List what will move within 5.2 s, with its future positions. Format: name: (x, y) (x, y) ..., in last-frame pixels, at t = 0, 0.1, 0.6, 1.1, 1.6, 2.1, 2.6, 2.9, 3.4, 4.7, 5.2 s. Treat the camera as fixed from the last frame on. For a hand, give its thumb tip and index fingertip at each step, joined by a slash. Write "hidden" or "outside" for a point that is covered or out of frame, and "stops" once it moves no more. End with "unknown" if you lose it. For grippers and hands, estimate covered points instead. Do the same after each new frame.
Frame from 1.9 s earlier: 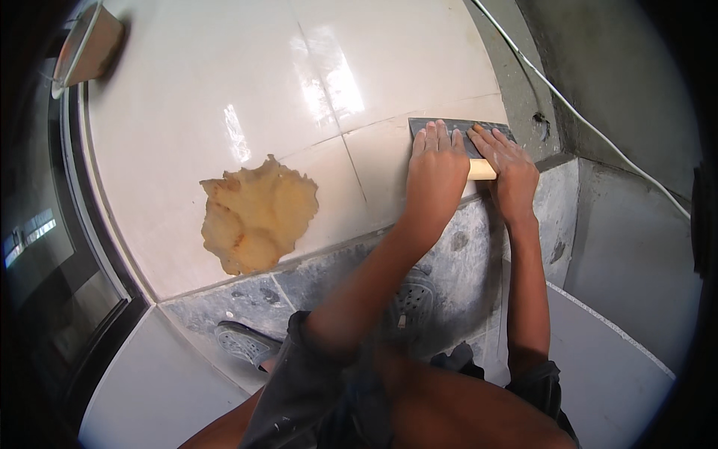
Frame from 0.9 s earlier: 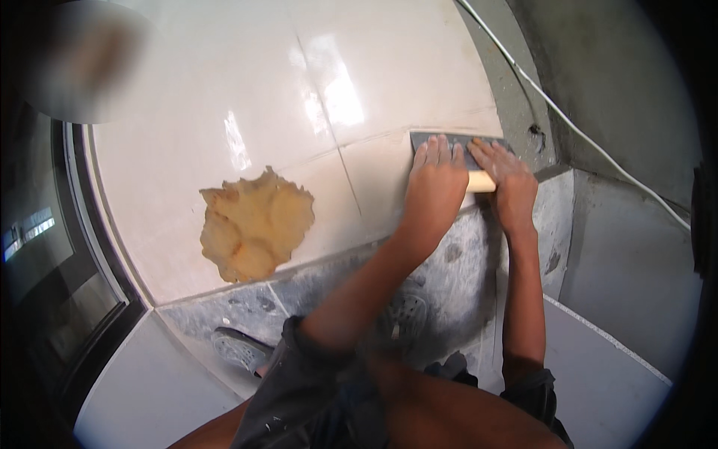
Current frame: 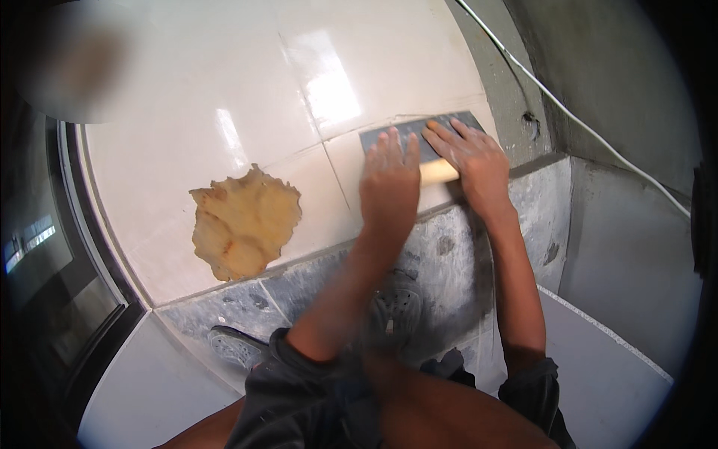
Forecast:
wide metal scraper with wooden handle: (424, 150) (417, 146) (412, 161) (423, 160) (443, 146) (441, 157) (436, 180) (432, 178) (424, 175) (452, 178) (449, 175)
left hand: (408, 165)/(411, 136) (399, 166)/(403, 136) (390, 179)/(394, 148) (403, 169)/(407, 139) (429, 163)/(428, 134) (424, 167)/(427, 139) (421, 196)/(426, 165) (418, 194)/(422, 164) (409, 197)/(413, 165) (440, 196)/(445, 168) (435, 199)/(438, 171)
right hand: (456, 153)/(431, 131) (448, 154)/(423, 133) (439, 162)/(416, 140) (456, 159)/(430, 136) (470, 151)/(447, 128) (467, 159)/(443, 136) (463, 187)/(440, 164) (460, 183)/(436, 160) (453, 180)/(427, 155) (479, 183)/(458, 162) (471, 186)/(453, 161)

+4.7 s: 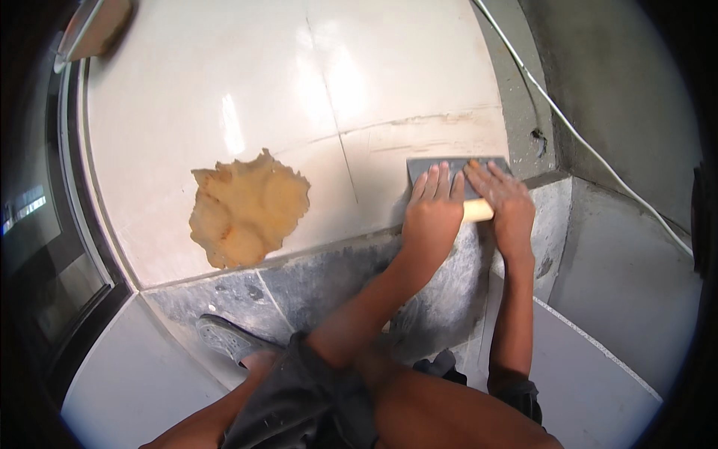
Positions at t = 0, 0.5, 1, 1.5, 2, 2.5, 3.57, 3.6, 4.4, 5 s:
wide metal scraper with wooden handle: (461, 186) (459, 183) (437, 204) (429, 212) (428, 201) (423, 195) (462, 154) (464, 145) (437, 144) (448, 139)
left hand: (448, 203)/(456, 175) (442, 205)/(449, 178) (411, 215)/(430, 190) (403, 215)/(425, 190) (398, 209)/(423, 183) (396, 205)/(416, 180) (418, 172)/(423, 154) (420, 163)/(423, 145) (413, 150)/(403, 131) (417, 138)/(409, 111)
right hand: (487, 194)/(469, 171) (480, 196)/(464, 170) (458, 214)/(446, 188) (453, 213)/(441, 187) (451, 210)/(438, 186) (447, 206)/(433, 181) (493, 160)/(504, 123) (489, 151)/(502, 115) (471, 155)/(494, 152) (476, 156)/(491, 153)

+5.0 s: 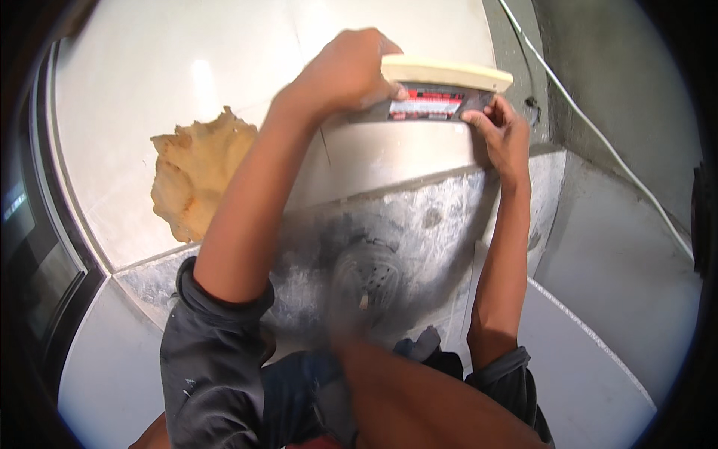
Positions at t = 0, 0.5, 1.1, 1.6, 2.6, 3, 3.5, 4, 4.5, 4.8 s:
wide metal scraper with wooden handle: (431, 95) (434, 90) (505, 77) (488, 68) (481, 67) (416, 111) (404, 146) (406, 155) (459, 110) (498, 68)
left hand: (396, 91)/(387, 63) (402, 62)/(387, 43) (351, 90)/(349, 37) (227, 170)/(225, 132) (225, 172)/(224, 135) (228, 175)/(216, 134) (361, 174)/(399, 137) (366, 165)/(400, 133) (342, 225)/(378, 192) (318, 249)/(358, 229)
right hand: (461, 116)/(477, 114) (465, 123)/(487, 118) (492, 106)/(521, 98) (483, 101)/(508, 92) (472, 101)/(500, 89) (442, 158)/(450, 136) (419, 172)/(423, 149) (427, 172)/(425, 145) (462, 135)/(461, 112) (484, 104)/(502, 67)

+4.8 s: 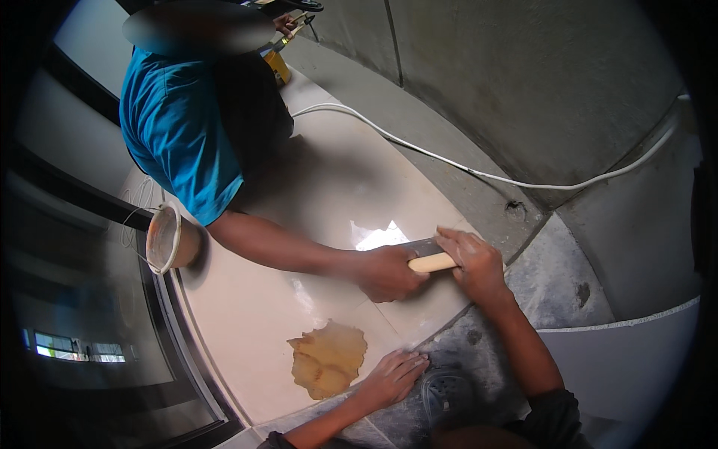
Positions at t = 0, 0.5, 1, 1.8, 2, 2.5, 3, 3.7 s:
wide metal scraper with wooden handle: (417, 257) (412, 285) stops
left hand: (407, 383)/(424, 362) (240, 433)/(254, 418) (316, 415)/(320, 410) stops
right hand: (454, 257)/(445, 232) (416, 378)/(412, 367) (410, 386)/(403, 376) (410, 382)/(404, 373) stops

